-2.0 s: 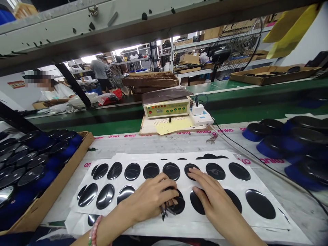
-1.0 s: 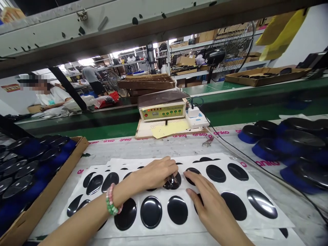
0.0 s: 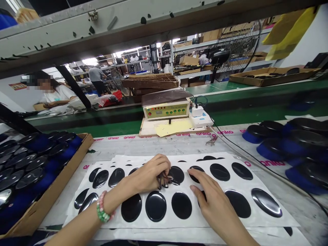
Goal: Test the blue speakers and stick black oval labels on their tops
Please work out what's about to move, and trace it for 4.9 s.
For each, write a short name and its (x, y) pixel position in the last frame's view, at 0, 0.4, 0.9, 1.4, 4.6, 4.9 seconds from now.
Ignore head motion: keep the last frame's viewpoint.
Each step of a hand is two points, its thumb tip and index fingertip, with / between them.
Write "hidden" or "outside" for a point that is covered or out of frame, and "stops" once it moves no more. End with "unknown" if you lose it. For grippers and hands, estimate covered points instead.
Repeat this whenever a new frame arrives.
bunch of black label trim scraps: (163, 180) (150, 206) (155, 223) (138, 191) hidden hidden
left hand: (167, 174)/(164, 177) (141, 195)/(164, 178) (150, 202)/(172, 193) (136, 183)/(150, 176) unknown
right hand: (194, 183)/(188, 171) (183, 188)/(179, 174) (177, 189)/(174, 177) (178, 191)/(173, 178) (152, 166)/(154, 164) (157, 163)/(156, 162)

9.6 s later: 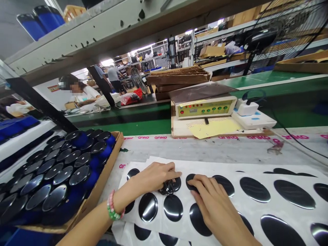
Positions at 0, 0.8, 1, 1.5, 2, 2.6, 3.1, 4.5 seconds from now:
bunch of black label trim scraps: (169, 186) (144, 189) (127, 203) (146, 217) (108, 241) (149, 188) (141, 189) outside
left hand: (160, 176)/(182, 175) (148, 183)/(147, 184) (138, 192)/(137, 186) (133, 210)/(155, 197) (114, 226)/(108, 238) (144, 181)/(162, 178) (132, 184)/(154, 176) outside
right hand: (196, 190)/(189, 185) (195, 189)/(188, 185) (190, 191)/(180, 186) (162, 210)/(155, 197) (159, 209)/(153, 197) (160, 208)/(153, 197) (159, 208)/(152, 196) outside

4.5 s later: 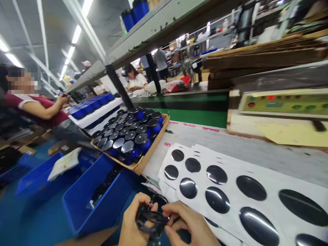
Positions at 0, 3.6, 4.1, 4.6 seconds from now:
white sheets of black oval labels: (233, 195) outside hidden hidden

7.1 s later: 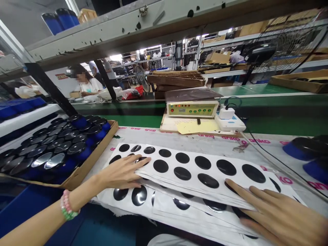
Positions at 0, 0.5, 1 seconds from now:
white sheets of black oval labels: (184, 169) (193, 159) (190, 168)
left hand: (139, 179)/(135, 175) (131, 143)/(151, 146) (129, 172)/(139, 177)

